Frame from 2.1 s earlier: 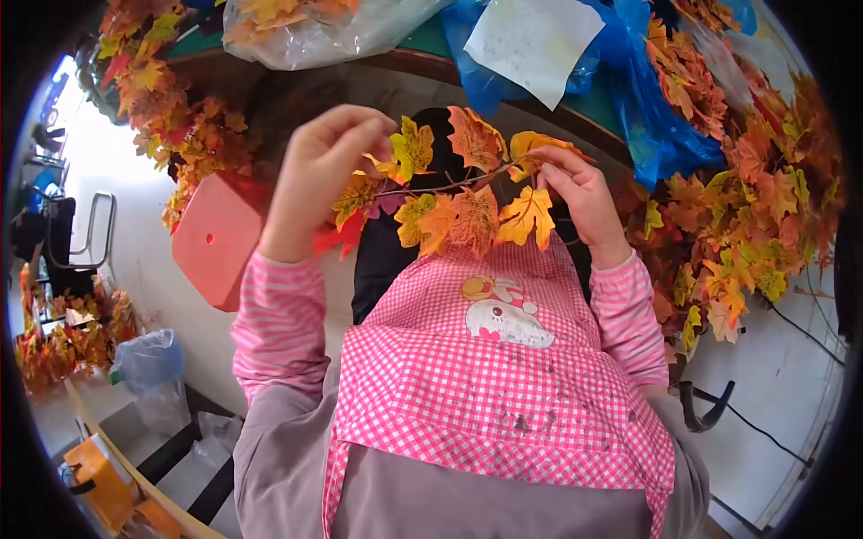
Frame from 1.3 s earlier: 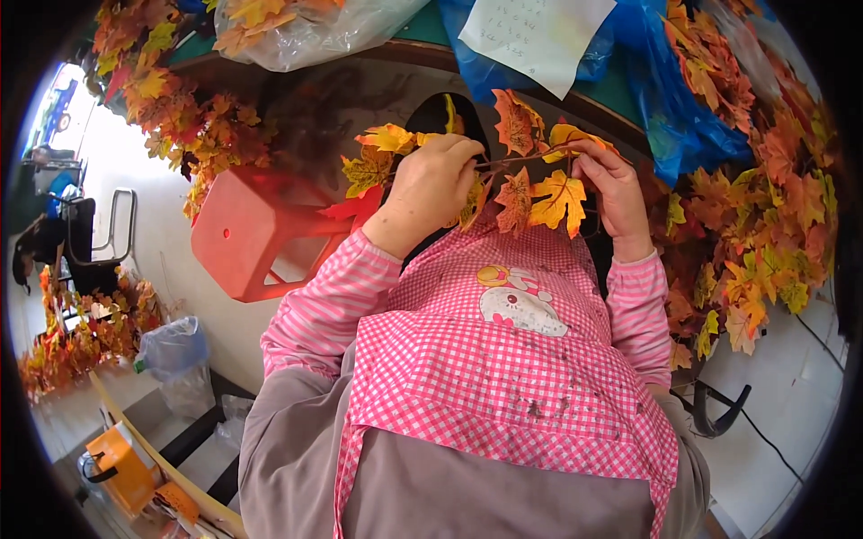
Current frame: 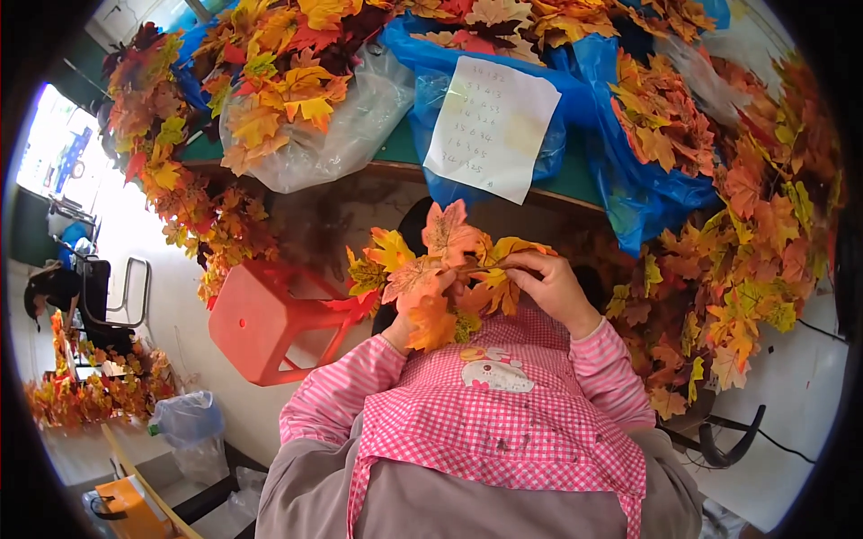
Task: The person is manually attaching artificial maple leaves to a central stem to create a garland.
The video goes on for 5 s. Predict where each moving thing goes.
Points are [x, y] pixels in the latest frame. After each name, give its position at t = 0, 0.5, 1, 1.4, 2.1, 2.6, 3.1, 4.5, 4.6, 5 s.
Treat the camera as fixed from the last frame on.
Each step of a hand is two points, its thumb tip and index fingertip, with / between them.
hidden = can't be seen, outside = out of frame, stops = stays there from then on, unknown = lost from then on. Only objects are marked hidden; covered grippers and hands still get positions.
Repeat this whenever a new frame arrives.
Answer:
artificial maple branch with leaves: [456, 272] [453, 279] [449, 276] [449, 277] [457, 265] [448, 269] [441, 269] [359, 261] [355, 266] [370, 264]
left hand: [453, 283]/[463, 276] [448, 270]/[452, 271] [442, 283]/[451, 269] [443, 271]/[453, 264] [420, 268]/[424, 247] [387, 287]/[385, 276] [379, 289]/[380, 278] [213, 241]/[197, 233] [226, 248]/[210, 240] [213, 249]/[196, 236]
right hand: [512, 272]/[505, 262] [504, 275]/[498, 267] [505, 276]/[490, 255] [506, 273]/[492, 254] [534, 251]/[522, 244] [548, 247]/[539, 237] [537, 252]/[526, 242] [505, 256]/[495, 254] [510, 253]/[498, 248] [525, 253]/[513, 243]

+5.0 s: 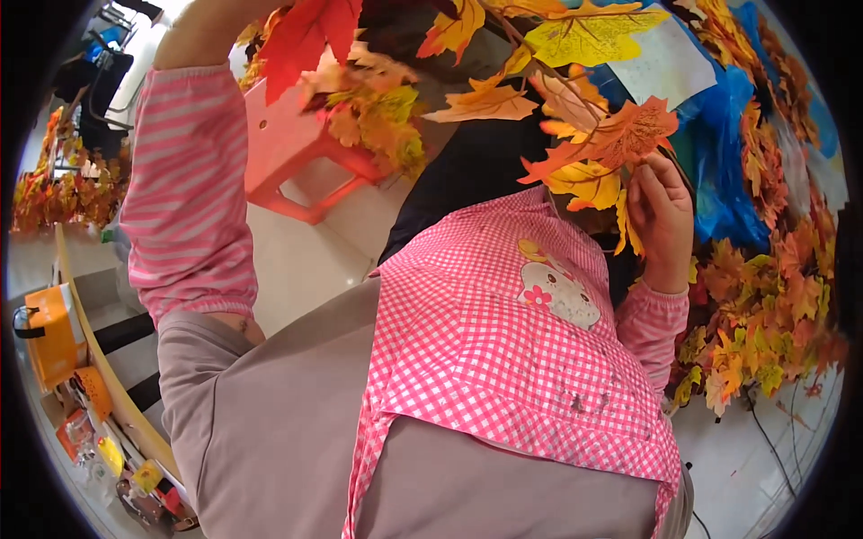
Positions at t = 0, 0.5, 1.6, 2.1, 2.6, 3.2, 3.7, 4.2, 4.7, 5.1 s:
artificial maple branch with leaves: [539, 74] [519, 165] [525, 153] [523, 159] [527, 162] [552, 161] [554, 153] [547, 155] stops
left hand: outside [431, 54]/[451, 23] unknown
right hand: [646, 168]/[639, 154] [612, 185]/[607, 179] [611, 192]/[607, 185] [609, 195]/[604, 188] [611, 193]/[605, 186] [615, 185]/[608, 173] [624, 175]/[614, 163] [608, 185]/[599, 189] [610, 179]/[598, 179] [607, 180]/[596, 178]

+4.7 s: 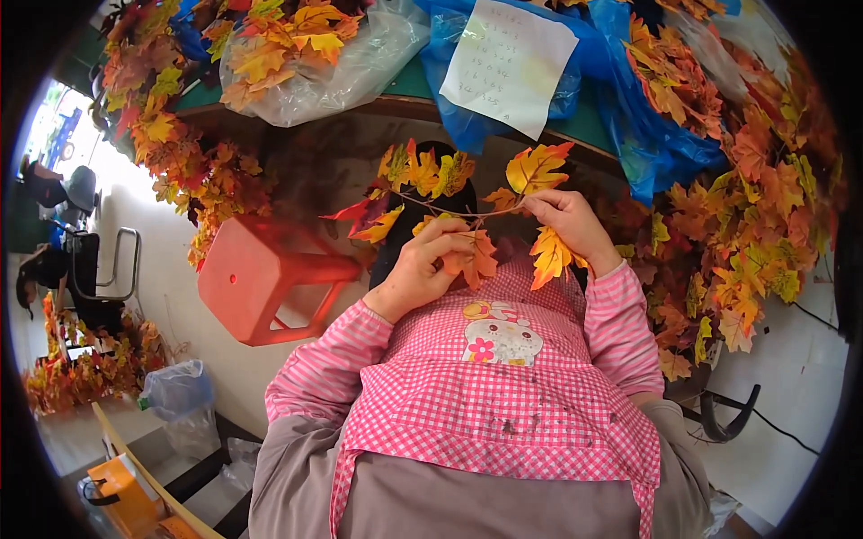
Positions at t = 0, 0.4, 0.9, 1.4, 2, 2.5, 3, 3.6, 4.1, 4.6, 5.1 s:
left hand: [460, 259]/[471, 248] [460, 261]/[474, 249] [468, 260]/[482, 246] [465, 260]/[481, 246] [458, 259]/[472, 246] [442, 265]/[464, 245] [437, 238]/[448, 223] [496, 216]/[495, 212] [471, 208]/[480, 199] [430, 218]/[442, 196] [421, 243]/[451, 227]
right hand: [529, 202]/[520, 206] [529, 203]/[520, 204] [529, 199]/[523, 209] [535, 199]/[525, 202] [540, 206]/[531, 201] [537, 203]/[528, 195] [541, 203]/[532, 193] [533, 212]/[524, 204] [523, 212]/[518, 205] [535, 204]/[529, 197] [536, 207]/[532, 198]

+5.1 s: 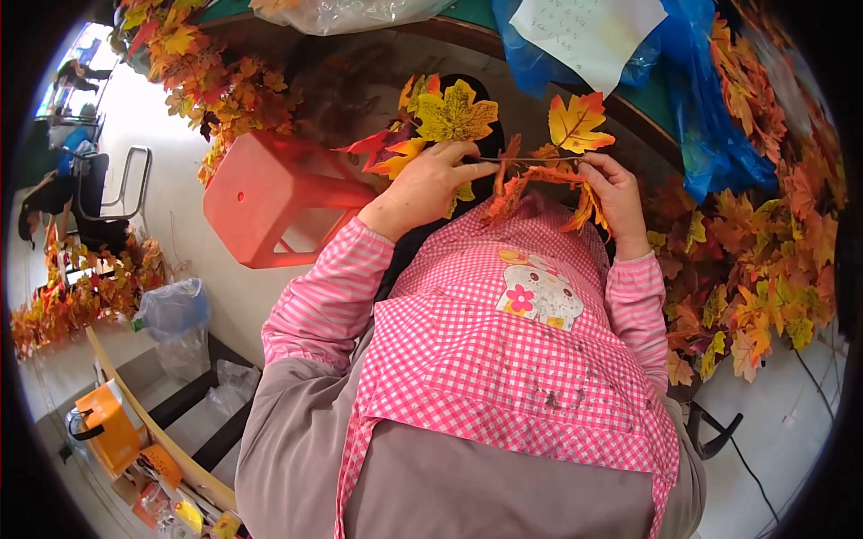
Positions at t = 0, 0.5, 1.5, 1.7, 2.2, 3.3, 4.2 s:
artificial maple branch with leaves: [485, 159] [493, 149] [497, 153] [499, 160] [503, 153] [491, 151] [481, 157]
left hand: [453, 180]/[489, 168] [467, 167]/[486, 143] [484, 153]/[495, 135] [508, 167]/[518, 155] [538, 165]/[537, 160] [559, 167]/[570, 151] [540, 170]/[533, 184]
right hand: [583, 168]/[579, 158] [581, 169]/[576, 159] [582, 171]/[577, 160] [583, 173]/[577, 162] [585, 170]/[578, 159] [582, 174]/[576, 163] [568, 178]/[567, 173]

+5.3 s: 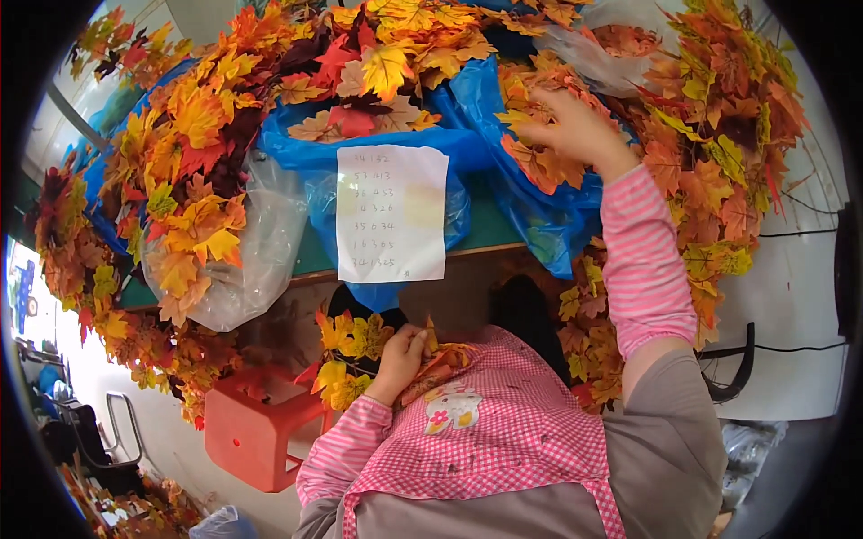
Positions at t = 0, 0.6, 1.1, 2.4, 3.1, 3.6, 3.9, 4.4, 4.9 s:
yellow-green maple leaf: hidden hidden hidden hidden [543, 18] [481, 344] [459, 347] [451, 343] [449, 349]
left hand: [425, 334]/[426, 340] [435, 329]/[436, 335] [433, 325]/[433, 331] [428, 317]/[431, 325] [443, 334]/[443, 337] [435, 333]/[433, 328] [417, 312]/[421, 315] [425, 324]/[427, 324] [433, 326]/[434, 328]
right hand: [527, 117]/[529, 92] [567, 143]/[563, 118] [570, 156]/[563, 152] [507, 61]/[520, 59] outside [460, 317]/[464, 313] [452, 324]/[448, 321] [445, 316]/[443, 314] [444, 319]/[441, 316]

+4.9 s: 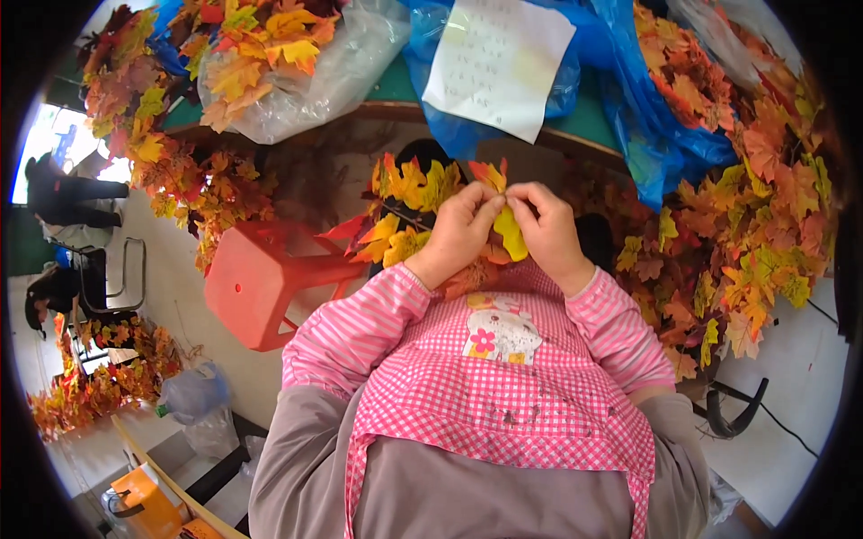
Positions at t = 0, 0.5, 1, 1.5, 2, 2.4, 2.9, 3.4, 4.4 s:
yellow-green maple leaf: [510, 232] [522, 234] [546, 228] [538, 240] [518, 243] [509, 240] [524, 249] [522, 215] [524, 236]
yellow-orange maple leaf: outside outside outside outside outside outside outside [563, 236] [551, 257]
left hand: [500, 202]/[500, 207] [496, 210]/[500, 207] [497, 210]/[496, 197] [532, 219]/[533, 215] [510, 219]/[511, 220] [503, 218]/[504, 220] [517, 228]/[516, 225] [506, 194]/[505, 192] [517, 211]/[516, 206]
right hand: [516, 198]/[513, 193] [531, 200]/[533, 190] [560, 190]/[547, 177] [554, 206]/[543, 190] outside outside outside [547, 192]/[536, 185] [538, 212]/[539, 204]

